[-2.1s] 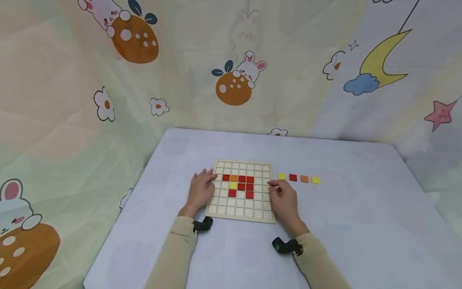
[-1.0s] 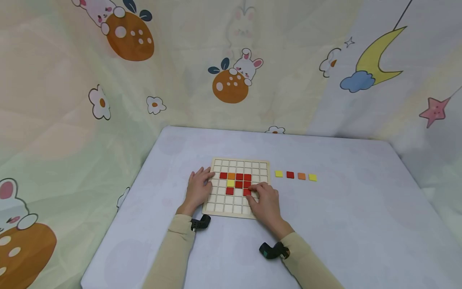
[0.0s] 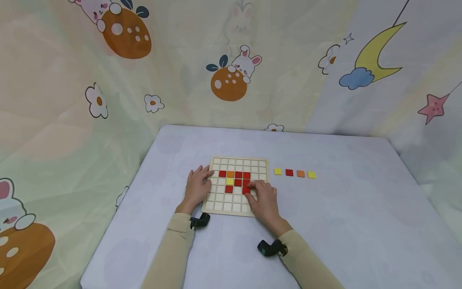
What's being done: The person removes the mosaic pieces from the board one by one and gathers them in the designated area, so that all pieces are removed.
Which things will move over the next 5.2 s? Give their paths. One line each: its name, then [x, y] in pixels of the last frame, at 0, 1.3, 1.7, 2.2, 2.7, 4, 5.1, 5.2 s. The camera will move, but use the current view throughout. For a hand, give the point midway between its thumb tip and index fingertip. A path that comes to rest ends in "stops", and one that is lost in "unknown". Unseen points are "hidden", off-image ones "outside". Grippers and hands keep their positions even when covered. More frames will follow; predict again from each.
red square mosaic tile: [246, 190] [252, 187] [263, 184] [272, 181] [277, 182] stops
right hand: [248, 191] [253, 188] [263, 184] [274, 180] [280, 180] stops

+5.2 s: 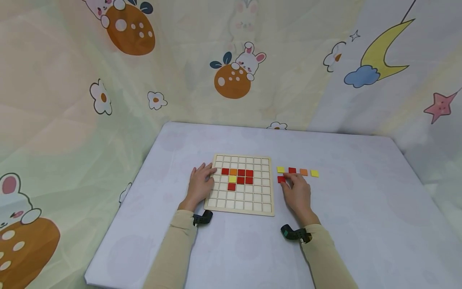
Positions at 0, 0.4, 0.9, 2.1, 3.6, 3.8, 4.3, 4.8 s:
red square mosaic tile: [232, 187] [232, 187] [232, 187] [231, 187] [232, 186] [234, 185] [249, 186] [261, 185]
right hand: [285, 178] [283, 178] [260, 184] [234, 188] [232, 187] [235, 185] [249, 186] [262, 186]

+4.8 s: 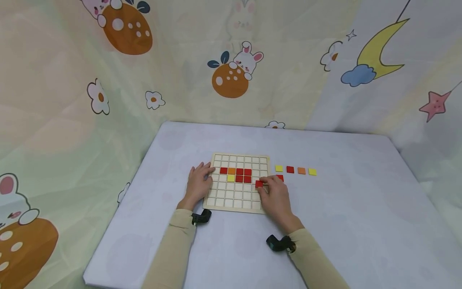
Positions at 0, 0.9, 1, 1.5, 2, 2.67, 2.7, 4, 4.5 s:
red square mosaic tile: [259, 184] [272, 181] [274, 180] [284, 179] [289, 179] stops
right hand: [260, 185] [274, 181] [276, 180] [286, 179] [292, 178] [295, 179] [295, 179] [295, 178] [282, 177]

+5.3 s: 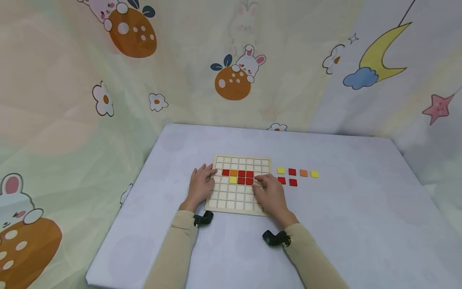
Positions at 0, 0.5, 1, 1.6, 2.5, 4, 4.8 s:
red square mosaic tile: [249, 181] [250, 181] [250, 181] [250, 181] [252, 179] [275, 183] [288, 181]
right hand: [255, 183] [252, 182] [252, 181] [251, 182] [254, 180] [276, 183] [291, 181]

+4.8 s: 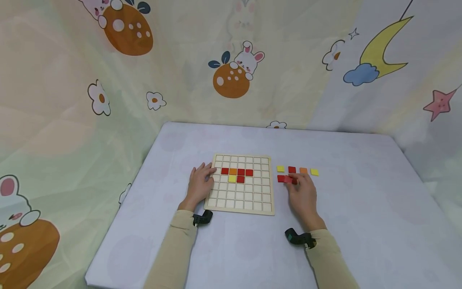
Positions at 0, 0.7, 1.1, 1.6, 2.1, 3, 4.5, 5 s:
red square mosaic tile: [288, 179] [301, 180] [305, 182] stops
right hand: [290, 179] [305, 179] [310, 181] [310, 181] [310, 181] [298, 178] [256, 176] [253, 174]

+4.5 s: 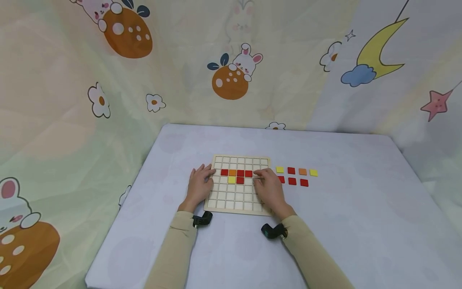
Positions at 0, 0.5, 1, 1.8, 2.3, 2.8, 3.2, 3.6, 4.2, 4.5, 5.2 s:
red square mosaic tile: [248, 173] [248, 173] [249, 173] [249, 174] [248, 173] [252, 175] [257, 178] [267, 179] [280, 182] [286, 182] [300, 182]
right hand: [255, 177] [252, 175] [251, 174] [251, 174] [250, 174] [253, 176] [258, 178] [268, 180] [282, 182] [287, 182] [303, 182]

